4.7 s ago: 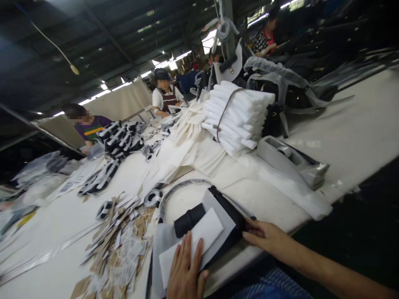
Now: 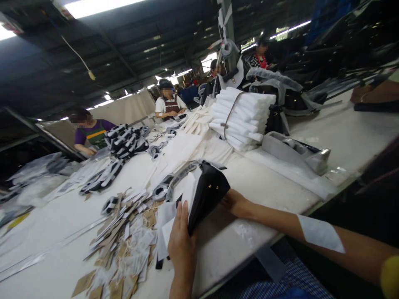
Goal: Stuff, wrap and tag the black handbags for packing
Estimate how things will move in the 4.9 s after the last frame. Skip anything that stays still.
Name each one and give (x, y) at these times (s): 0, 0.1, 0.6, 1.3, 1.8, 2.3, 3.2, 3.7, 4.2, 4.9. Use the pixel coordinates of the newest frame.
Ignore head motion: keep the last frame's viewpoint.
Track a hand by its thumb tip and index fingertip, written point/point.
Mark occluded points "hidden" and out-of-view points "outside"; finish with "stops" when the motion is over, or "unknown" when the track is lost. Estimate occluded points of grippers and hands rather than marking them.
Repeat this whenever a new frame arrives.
black handbag with white foam padding: (193, 202) (196, 202) (202, 207) (203, 212) (205, 211) stops
white foam stuffing roll: hidden hidden hidden hidden hidden hidden hidden (234, 134) (246, 128) (257, 218)
left hand: (188, 226)/(183, 203) (190, 228)/(188, 204) (197, 227)/(204, 204) (205, 230)/(215, 209) (223, 232)/(225, 207) (225, 226)/(226, 208) (222, 220)/(225, 207) unknown
right hand: (215, 201)/(208, 198) (226, 198)/(217, 197) (242, 191)/(237, 175) (234, 214)/(221, 203) (236, 215)/(223, 205) (236, 215)/(225, 206) (203, 178)/(204, 173) (241, 130)/(239, 126) (266, 132)/(262, 129) (297, 190)/(287, 185)

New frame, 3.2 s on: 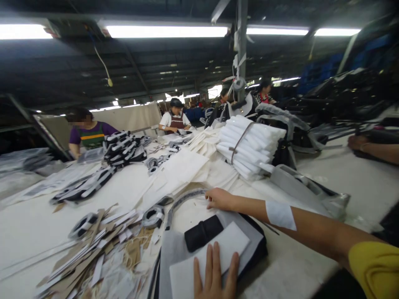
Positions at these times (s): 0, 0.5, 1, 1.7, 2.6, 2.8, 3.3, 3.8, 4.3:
white foam stuffing roll: hidden (245, 161) (259, 157) (278, 276) hidden hidden hidden hidden hidden
right hand: (207, 205)/(208, 199) (253, 157)/(252, 154) (282, 164)/(277, 161) (329, 244)/(313, 233) (274, 257)/(265, 251) (263, 270)/(246, 259) (256, 258)/(238, 253) (223, 206)/(220, 208) (210, 199)/(212, 197)

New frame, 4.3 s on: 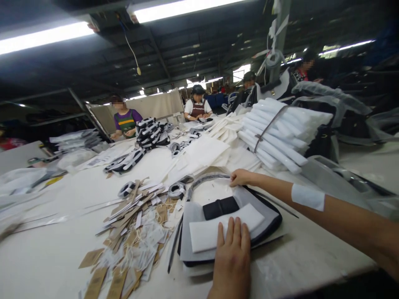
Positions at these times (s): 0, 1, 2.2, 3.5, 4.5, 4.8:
translucent white wrapping strip: hidden (264, 223) (264, 231) (266, 236) (270, 241) (269, 241)
left hand: (248, 243)/(245, 224) (236, 247)/(245, 224) (239, 245)/(259, 228) (247, 248)/(264, 234) stops
right hand: (228, 183)/(229, 181) (268, 218)/(252, 218) outside/(305, 296) (244, 208)/(236, 204) (295, 262)/(277, 259) (258, 222)/(245, 209)

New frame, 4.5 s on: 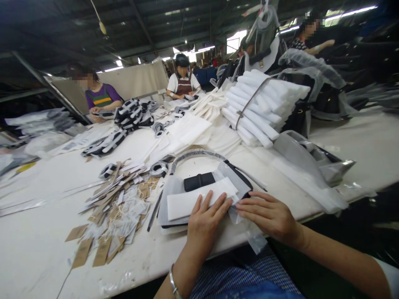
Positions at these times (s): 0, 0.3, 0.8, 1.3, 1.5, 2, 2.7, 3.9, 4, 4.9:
translucent white wrapping strip: (236, 205) (234, 206) (235, 203) (232, 199) (233, 200) (232, 195) (234, 206) (233, 196) stops
right hand: (252, 219)/(237, 218) (226, 191)/(216, 182) (214, 183)/(215, 182) (262, 250)/(246, 232) (260, 242)/(241, 238) (269, 274)/(251, 265) (252, 212)/(235, 207) (270, 261)/(250, 256) (271, 261)/(251, 255) (227, 192)/(231, 187)

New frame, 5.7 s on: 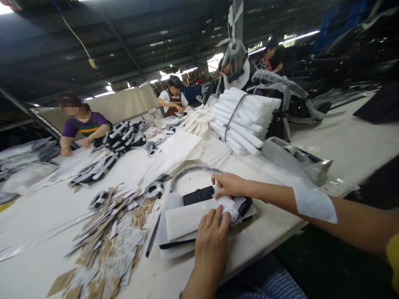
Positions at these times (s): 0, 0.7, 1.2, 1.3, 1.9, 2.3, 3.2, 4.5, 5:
left hand: (220, 227)/(229, 215) (215, 225)/(228, 213) (213, 225)/(227, 213) (213, 225)/(226, 212) (215, 226)/(227, 213) (215, 228)/(229, 214) (225, 221)/(227, 215) (228, 221)/(229, 215) (220, 221)/(227, 214)
right hand: (215, 198)/(213, 186) (298, 148)/(308, 156) (297, 143)/(304, 150) (305, 139)/(308, 148) (337, 176)/(335, 181) (337, 196)/(326, 192) (222, 200)/(221, 198) (209, 180)/(209, 180) (217, 200)/(205, 189)

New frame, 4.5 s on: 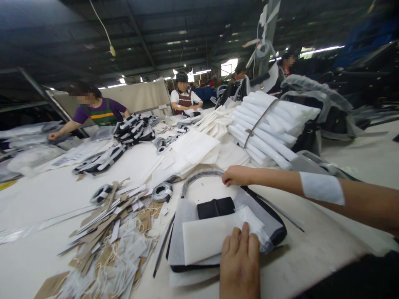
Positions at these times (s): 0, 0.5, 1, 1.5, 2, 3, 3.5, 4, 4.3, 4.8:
black handbag with white foam padding: (221, 230) (221, 229) (221, 232) (220, 229) (219, 231) (226, 223) (222, 219) (220, 219) (219, 216) (212, 208)
translucent white wrapping strip: (252, 224) (254, 224) (253, 223) (250, 220) (251, 226) (246, 204) (246, 206) (248, 206) (241, 199) (227, 185)
left hand: (254, 246)/(255, 239) (246, 245)/(254, 237) (250, 248)/(255, 240) (201, 263)/(211, 236) (191, 253)/(206, 237) (208, 259)/(213, 239) (202, 247)/(212, 236) (204, 250)/(213, 236) (203, 249)/(207, 233) (198, 244)/(192, 226)
right hand: (228, 190)/(226, 189) (239, 216)/(220, 199) (237, 202)/(229, 196) (259, 248)/(242, 223) (257, 278)/(246, 267) (235, 262)/(236, 260) (300, 222)/(289, 219) (339, 203)/(334, 208) (322, 275)/(323, 287) (245, 271)/(236, 226)

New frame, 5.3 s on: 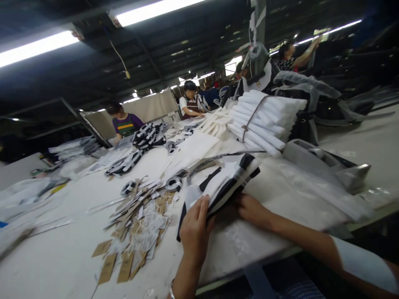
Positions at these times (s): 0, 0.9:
black handbag with white foam padding: (218, 189) (227, 207)
left hand: (208, 214)/(207, 197) (225, 234)/(232, 221)

